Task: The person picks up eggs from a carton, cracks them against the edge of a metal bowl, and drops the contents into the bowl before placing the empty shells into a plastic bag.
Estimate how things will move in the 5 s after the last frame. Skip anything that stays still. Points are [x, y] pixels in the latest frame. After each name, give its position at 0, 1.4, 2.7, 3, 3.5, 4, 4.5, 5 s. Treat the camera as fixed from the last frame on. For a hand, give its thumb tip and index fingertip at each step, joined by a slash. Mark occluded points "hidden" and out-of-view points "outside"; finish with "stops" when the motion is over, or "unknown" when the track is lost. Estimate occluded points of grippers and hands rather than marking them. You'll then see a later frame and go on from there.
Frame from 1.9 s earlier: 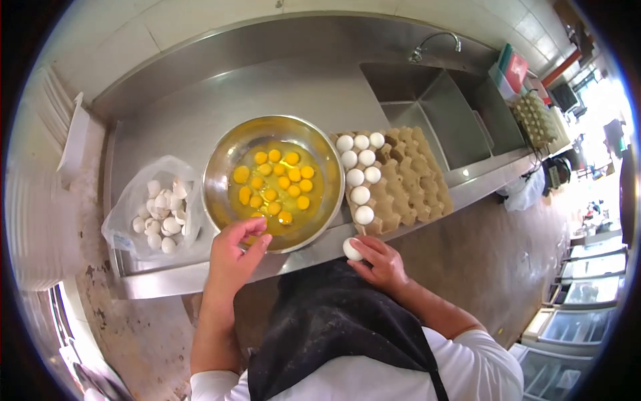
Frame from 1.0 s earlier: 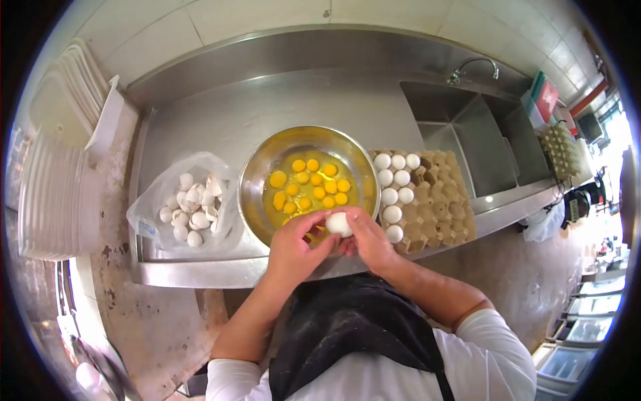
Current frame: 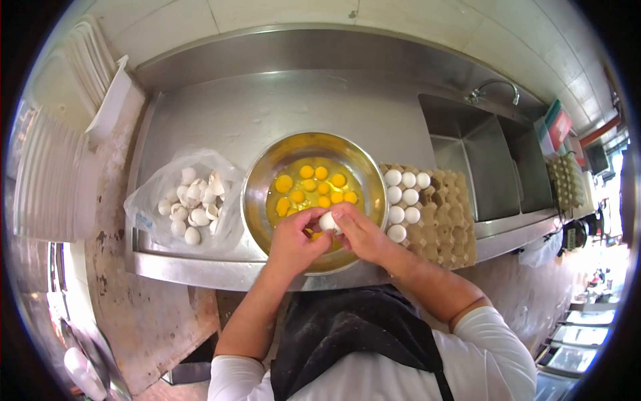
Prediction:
white egg: [423, 180] [423, 180] [433, 175] [455, 220] [376, 289] [364, 269] [340, 243] [336, 226]
left hand: [330, 232]/[325, 213] [328, 234]/[329, 205] [231, 235]/[219, 215] [251, 240]/[242, 219] [266, 248]/[260, 225] [323, 279]/[322, 247] [339, 256]/[333, 233] [336, 234]/[330, 217]
right hand: [338, 212]/[329, 215] [325, 212]/[324, 203] [434, 182]/[439, 171] [469, 213]/[449, 215] [371, 298]/[381, 280] [380, 265]/[361, 256] [352, 233]/[335, 234] [347, 215]/[334, 221]

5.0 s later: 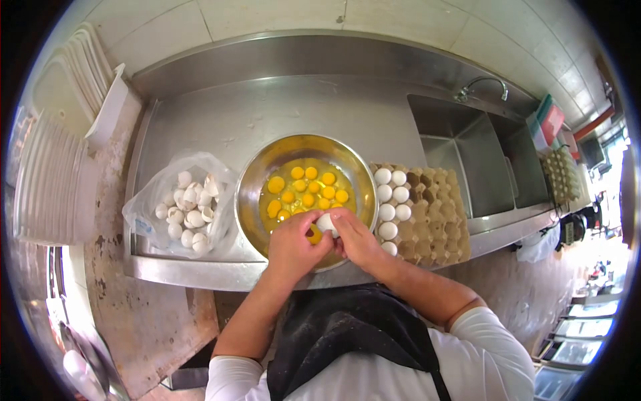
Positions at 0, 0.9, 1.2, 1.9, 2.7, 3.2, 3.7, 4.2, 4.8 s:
white egg: [327, 223] [322, 219] [322, 220] [321, 209] hidden hidden hidden hidden hidden
white egg: [389, 249] [389, 249] [389, 249] [389, 249] [389, 249] [389, 250] [375, 275] [367, 283] [338, 259]
left hand: [326, 231]/[320, 214] [319, 223]/[317, 208] [312, 224]/[313, 208] [215, 224]/[207, 214] [201, 238]/[193, 226] [229, 232]/[220, 214] [236, 246]/[228, 228] [241, 254]/[236, 234] [327, 276]/[325, 249]
right hand: [337, 212]/[325, 219] [328, 207]/[319, 216] [328, 208]/[320, 216] [315, 209]/[321, 203] [408, 194]/[405, 185] [392, 260]/[390, 245] [383, 272]/[371, 266] [363, 292]/[373, 279] [355, 254]/[334, 252]

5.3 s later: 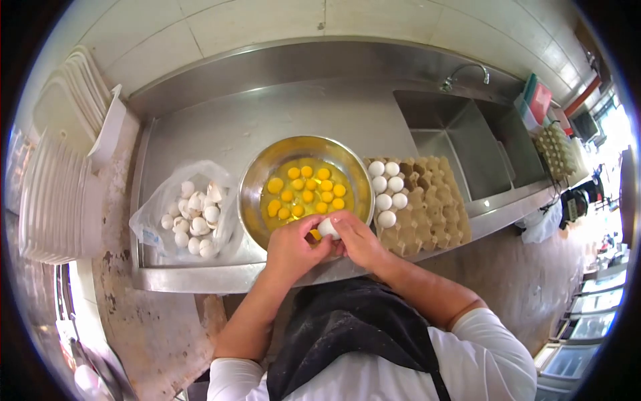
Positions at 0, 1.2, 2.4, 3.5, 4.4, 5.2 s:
white egg: [329, 228] [234, 223] hidden hidden hidden hidden
white egg: [387, 219] [387, 219] [397, 216] [352, 251] [329, 209] [311, 209]
left hand: [327, 238]/[322, 219] [230, 236]/[217, 219] [256, 254]/[250, 234] [326, 268]/[321, 241] [326, 216]/[322, 202] [207, 232]/[199, 225]
right hand: [336, 216]/[326, 223] [274, 222]/[270, 209] [399, 225]/[402, 210] [369, 246]/[350, 242] [339, 196]/[329, 205] [313, 193]/[308, 211]

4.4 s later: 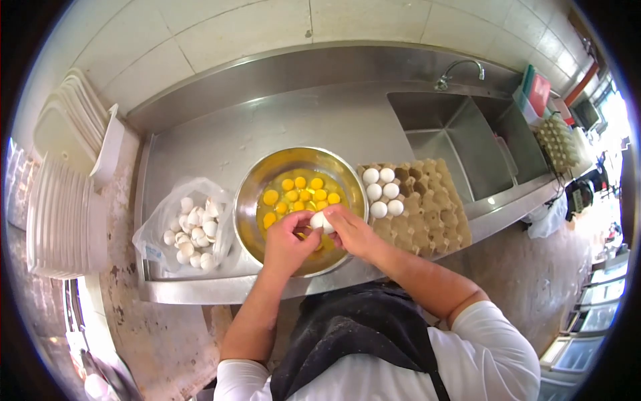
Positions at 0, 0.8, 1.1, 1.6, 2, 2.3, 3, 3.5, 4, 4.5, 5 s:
white egg: [322, 222] [299, 224] [183, 235] hidden hidden hidden hidden hidden hidden hidden hidden
white egg: [395, 208] [395, 208] [395, 208] [395, 208] [397, 206] [423, 210] [373, 286] [363, 273] [336, 247] [329, 226] [318, 226]
white egg: [379, 210] [379, 210] [379, 210] [379, 210] [359, 224] [342, 237] [288, 273] [294, 294] [308, 256] [309, 237] [300, 237]
left hand: [318, 229]/[313, 215] [205, 248]/[197, 241] [181, 246]/[166, 239] [212, 252]/[204, 242] [384, 221]/[382, 209] [382, 209]/[382, 204] [279, 276]/[290, 251] [306, 289]/[313, 264] [333, 258]/[328, 238] [326, 233]/[324, 219] [313, 230]/[311, 218]
right hand: [329, 209]/[321, 217] [303, 207]/[300, 224] [198, 225]/[204, 229] [386, 195]/[381, 180] [404, 210]/[402, 196] [427, 212]/[425, 200] [370, 293]/[379, 276] [368, 274]/[363, 262] [348, 233]/[332, 236] [337, 212]/[327, 220] [320, 212]/[316, 223]

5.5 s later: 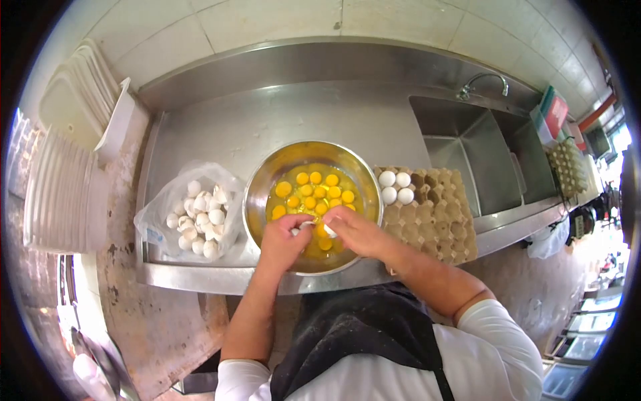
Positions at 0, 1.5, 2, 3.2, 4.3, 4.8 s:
white egg: [295, 232] [330, 290] [376, 287] [337, 232] [256, 219] hidden
left hand: [307, 228]/[309, 218] [291, 279]/[292, 257] [320, 288]/[318, 263] [331, 236]/[329, 221] [244, 225]/[244, 208] [183, 242]/[178, 237]
right hand: [328, 216]/[327, 219] [328, 301]/[329, 268] [371, 295]/[378, 276] [347, 217]/[333, 226] [265, 199]/[261, 206] [302, 215]/[291, 222]

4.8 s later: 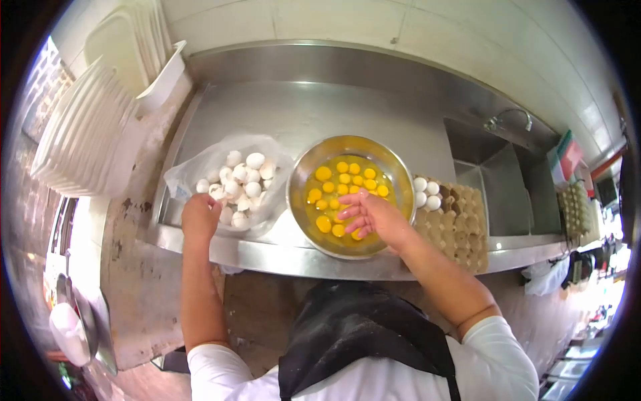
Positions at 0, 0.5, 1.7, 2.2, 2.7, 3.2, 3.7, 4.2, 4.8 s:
white egg: [433, 203] hidden [462, 244] [421, 280] [404, 281] [391, 253] [376, 224] [370, 205] [379, 193]
white egg: [420, 199] [420, 199] hidden [433, 197] [332, 264] [361, 252] [357, 228] [351, 208] [350, 194]
left hand: [215, 206]/[210, 200] [213, 200]/[211, 185] [427, 199]/[425, 196] [431, 198]/[435, 186] [346, 249]/[351, 247] [384, 263]/[387, 241] [376, 232]/[372, 216] [368, 208]/[363, 196] [365, 196]/[366, 183]
right hand: [356, 192]/[339, 201] [429, 183]/[430, 172] [476, 240]/[459, 237] [425, 284]/[427, 270] [398, 286]/[410, 273] [408, 244]/[387, 240] [391, 214]/[374, 219] [383, 191]/[368, 203] [383, 183]/[380, 186]

